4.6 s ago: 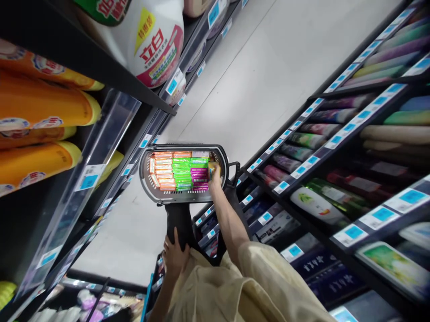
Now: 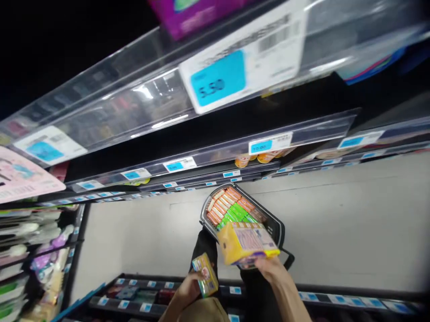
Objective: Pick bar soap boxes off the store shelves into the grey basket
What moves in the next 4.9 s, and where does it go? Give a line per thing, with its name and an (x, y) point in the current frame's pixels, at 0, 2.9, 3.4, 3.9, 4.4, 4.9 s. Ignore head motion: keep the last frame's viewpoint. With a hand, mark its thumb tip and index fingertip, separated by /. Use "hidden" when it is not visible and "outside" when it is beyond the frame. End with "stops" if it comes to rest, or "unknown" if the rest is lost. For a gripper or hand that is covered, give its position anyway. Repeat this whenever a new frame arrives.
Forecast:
small yellow soap bar with blue edge: hidden hidden hidden (209, 276) (215, 256) (217, 230)
large yellow soap pack: (247, 243) hidden hidden (265, 93) (265, 93) hidden

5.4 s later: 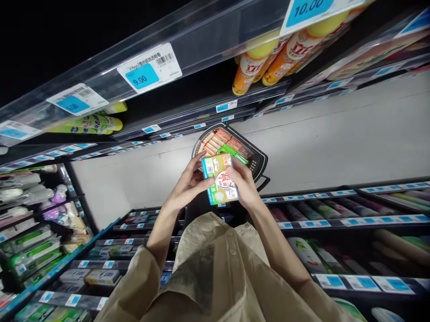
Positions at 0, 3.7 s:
right hand: (225, 166)/(216, 153) (241, 180)/(247, 173)

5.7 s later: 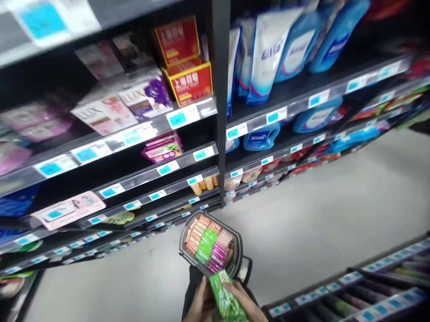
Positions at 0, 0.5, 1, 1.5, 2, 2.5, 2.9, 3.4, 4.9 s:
green soap pack: (222, 293) (204, 290) (161, 293) (150, 290) (126, 284) (122, 293) (114, 299) (133, 306) (170, 211)
green soap pack: (235, 309) (227, 295) (206, 281) (184, 266) (188, 278) (188, 282) (189, 282) (174, 306) (170, 229)
right hand: (228, 285)/(223, 282) (215, 279)/(215, 267) unknown

